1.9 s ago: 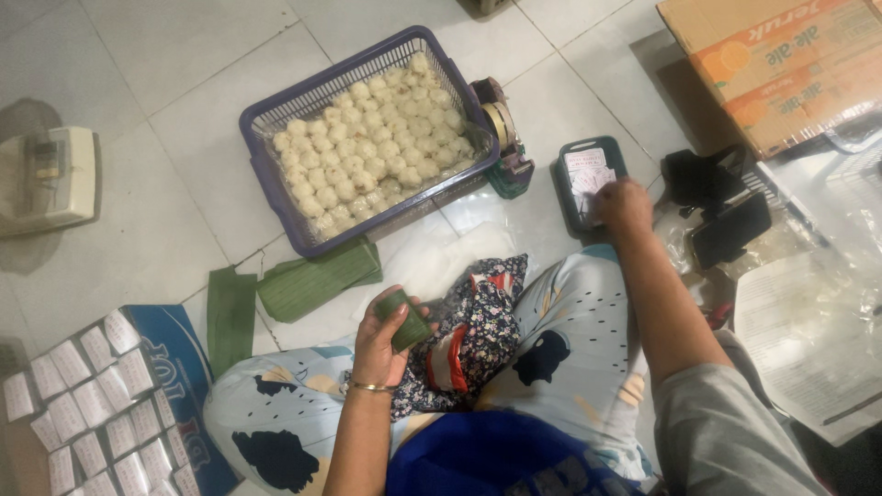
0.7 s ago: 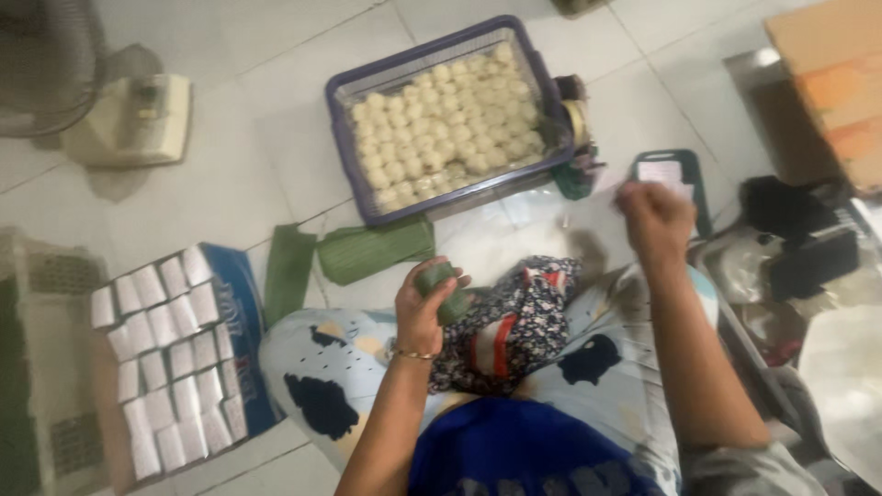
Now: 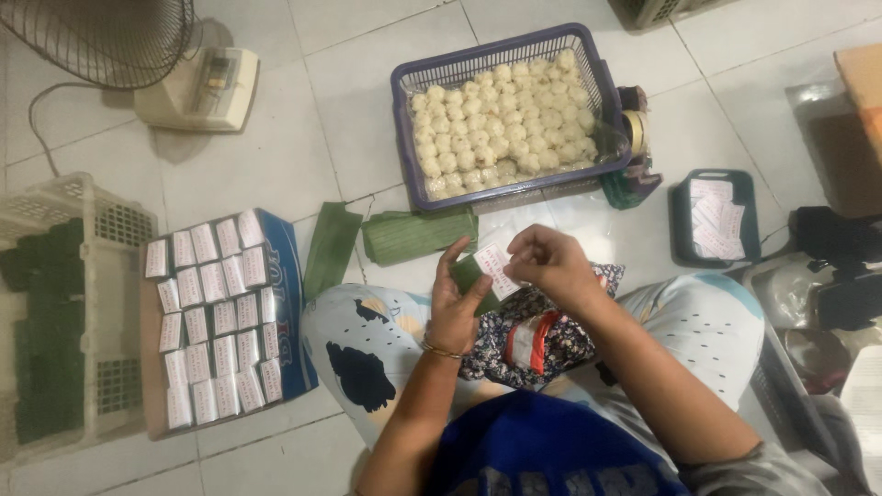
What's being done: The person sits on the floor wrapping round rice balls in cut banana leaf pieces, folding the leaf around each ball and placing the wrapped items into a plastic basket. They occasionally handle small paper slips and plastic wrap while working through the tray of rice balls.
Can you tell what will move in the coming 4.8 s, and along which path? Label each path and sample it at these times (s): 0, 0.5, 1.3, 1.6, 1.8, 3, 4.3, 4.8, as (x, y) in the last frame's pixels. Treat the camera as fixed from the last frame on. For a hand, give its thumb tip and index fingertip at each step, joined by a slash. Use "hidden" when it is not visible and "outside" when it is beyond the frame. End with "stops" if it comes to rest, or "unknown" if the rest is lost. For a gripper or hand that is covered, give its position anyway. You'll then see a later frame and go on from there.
banana leaf parcel: (473, 281) (453, 280) (516, 280) (523, 267) (520, 262) (523, 258) (166, 306) (164, 297)
printed paper slip: (498, 270) (467, 282) hidden hidden hidden hidden hidden hidden
left hand: (489, 279)/(467, 241) (475, 268)/(452, 249) (492, 272)/(494, 271) (492, 261)/(495, 258) (486, 257)/(490, 255) (517, 277)/(512, 265) (180, 289)/(171, 291) (365, 216)/(367, 213)
right hand: (509, 272)/(511, 255) (495, 285)/(490, 255) (629, 195)/(639, 178) (639, 176)/(638, 181) (651, 176)/(643, 178) (529, 268)/(546, 258) (523, 277)/(526, 254) (606, 229)/(609, 232)

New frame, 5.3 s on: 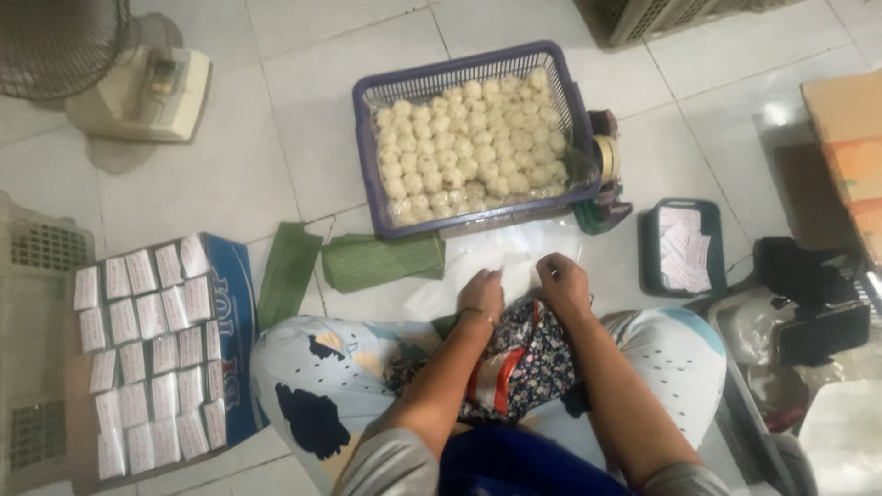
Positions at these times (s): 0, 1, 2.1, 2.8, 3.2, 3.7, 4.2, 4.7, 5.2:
clear plastic sheet: (507, 276) (382, 172) (504, 165) (470, 224) (479, 254) (451, 273) (461, 281) (458, 291) (466, 288)
white rice ball: hidden hidden (507, 187) (480, 236) (464, 264) (435, 292) (454, 299) (470, 300) (481, 289)
left hand: (501, 279)/(500, 280) (354, 164)/(349, 169) (506, 201)/(504, 197) (465, 227)/(448, 216) (444, 264)/(452, 234) (453, 304)/(397, 235) (470, 313)/(457, 257) (470, 288)/(457, 265) (370, 266)/(323, 251)
right hand: (538, 262)/(540, 260) (491, 278)/(498, 257) (489, 287)/(490, 275) (480, 257)/(495, 220) (469, 286)/(488, 252) (461, 292)/(453, 278) (459, 327)/(468, 282) (461, 317)/(482, 289) (484, 295)/(475, 280)

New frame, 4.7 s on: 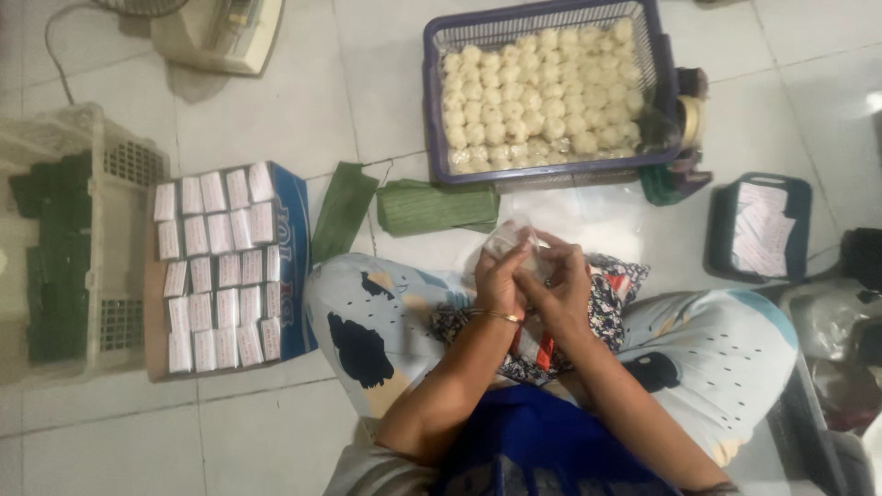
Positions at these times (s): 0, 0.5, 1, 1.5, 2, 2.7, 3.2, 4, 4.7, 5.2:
clear plastic sheet: (513, 245) (517, 247) (565, 223) (494, 252) hidden hidden hidden hidden hidden hidden
white rice ball: (524, 256) (533, 249) (579, 224) (506, 248) hidden hidden hidden hidden hidden hidden
banana leaf wrapper: (437, 207) (437, 207) (429, 206) (471, 261) (537, 240) (519, 248) (603, 214) (589, 225) (609, 213) (610, 210)
left hand: (525, 244)/(513, 221) (421, 217)/(377, 197) (400, 199)/(395, 199) (458, 205)/(512, 212) (526, 240)/(516, 204) (502, 253)/(486, 226) (546, 223)/(538, 208) (553, 207)/(531, 191) (563, 218)/(557, 204) (548, 214)/(538, 208)
right hand: (514, 271)/(539, 245) (536, 255)/(527, 240) (573, 229)/(575, 218) (510, 249)/(516, 232) (532, 252)/(531, 224) (518, 255)/(523, 236) (599, 220)/(612, 212) (584, 231)/(598, 226) (601, 220)/(618, 214) (603, 213)/(618, 202)

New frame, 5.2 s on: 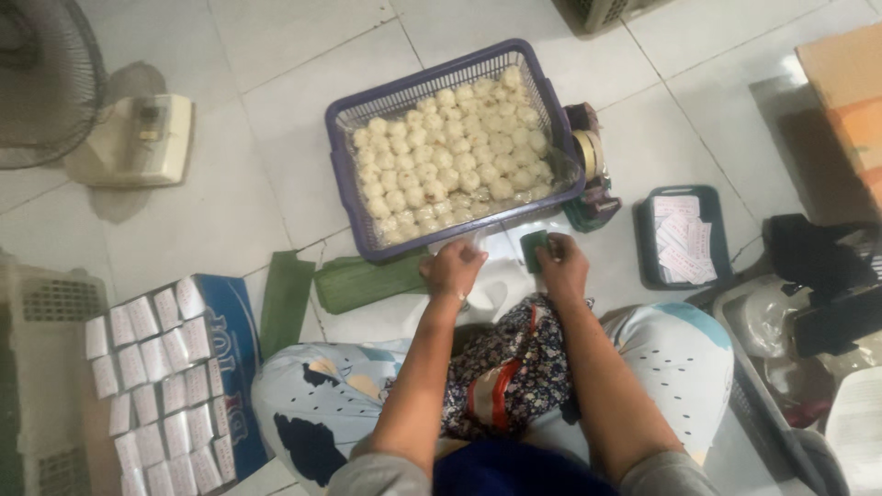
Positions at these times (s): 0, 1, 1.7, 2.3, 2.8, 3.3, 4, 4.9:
banana leaf wrapper: (536, 249) (450, 316) (452, 313) (434, 320) (435, 331) (435, 326) (415, 333) (458, 319)
clear plastic wrapper: (488, 251) (423, 327) (453, 308) (432, 318) (434, 327) (438, 319) (423, 324) (461, 314)
printed paper slip: hidden hidden hidden (677, 241) (677, 248) (534, 303) (447, 305) hidden
left hand: (487, 256)/(477, 253) (420, 323)/(422, 308) (465, 308)/(452, 285) (433, 311)/(433, 290) (434, 320)/(435, 302) (450, 314)/(432, 280) (429, 328)/(408, 287) (453, 305)/(455, 292)
right hand: (538, 245)/(551, 231) (470, 309)/(479, 282) (475, 308)/(473, 298) (673, 255)/(683, 256) (673, 261)/(677, 249) (547, 291)/(542, 284) (454, 295)/(458, 283) (487, 313)/(464, 286)

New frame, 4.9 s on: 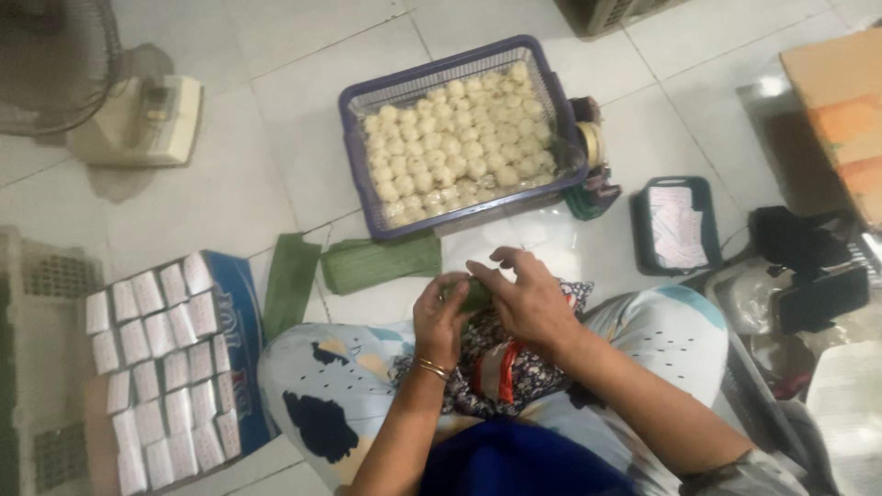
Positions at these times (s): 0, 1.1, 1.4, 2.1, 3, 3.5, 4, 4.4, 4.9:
banana leaf wrapper: (470, 293) (474, 277) (473, 273) (447, 314) (216, 361) (203, 358) stops
clear plastic wrapper: (470, 293) (473, 276) (475, 270) (461, 304) (224, 357) hidden hidden hidden hidden
printed paper slip: hidden hidden (470, 260) (453, 298) (215, 358) (203, 358) stops
clear plastic sheet: hidden hidden hidden hidden hidden (503, 259) (503, 259) (500, 260) (468, 270)
left hand: (462, 284)/(463, 274) (470, 283)/(464, 274) (475, 292)/(474, 286) (459, 328)/(441, 306) (236, 339)/(225, 343) (469, 267)/(470, 265) (496, 285)/(485, 261) (479, 268)/(473, 267) (467, 283)/(459, 276)
right hand: (497, 291)/(476, 262) (614, 199)/(616, 197) (547, 230)/(544, 225) (478, 302)/(464, 276) (472, 258)/(475, 225) (556, 242)/(557, 233) (525, 242)/(525, 237) (523, 244)/(522, 238) (492, 268)/(490, 262)

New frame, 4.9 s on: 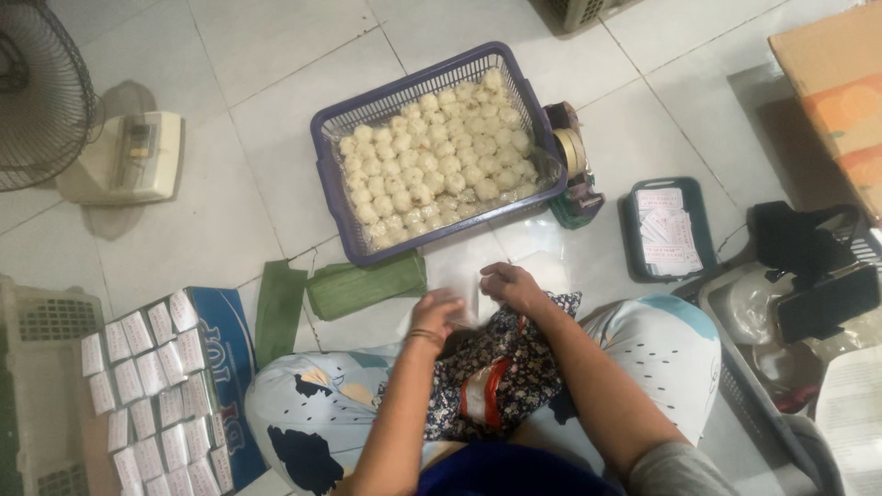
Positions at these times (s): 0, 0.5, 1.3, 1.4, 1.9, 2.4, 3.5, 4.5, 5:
clear plastic sheet: (458, 285) (481, 127) (479, 167) (461, 177) (439, 249) (388, 288) (428, 308) (468, 287) (402, 313)
white rice ball: hidden hidden (482, 204) (472, 207) (445, 259) (389, 304) (440, 305) (488, 281) (420, 301)
banana leaf wrapper: (367, 285) (367, 285) (367, 285) (367, 285) (367, 285) (367, 285) (367, 285) (367, 285) (392, 312)
left hand: (459, 297)/(450, 289) (459, 158)/(466, 144) (482, 214)/(482, 199) (473, 208)/(474, 195) (433, 267)/(433, 246) (344, 305)/(394, 256) (426, 292)/(438, 285) (325, 275)/(309, 264) (342, 301)/(387, 293)
right hand: (482, 281)/(482, 274) (477, 289)/(478, 278) (478, 291)/(479, 279) (478, 289)/(479, 277) (446, 276)/(450, 243) (393, 339)/(387, 306) (437, 321)/(436, 286) (488, 288)/(488, 273) (428, 303)/(422, 285)

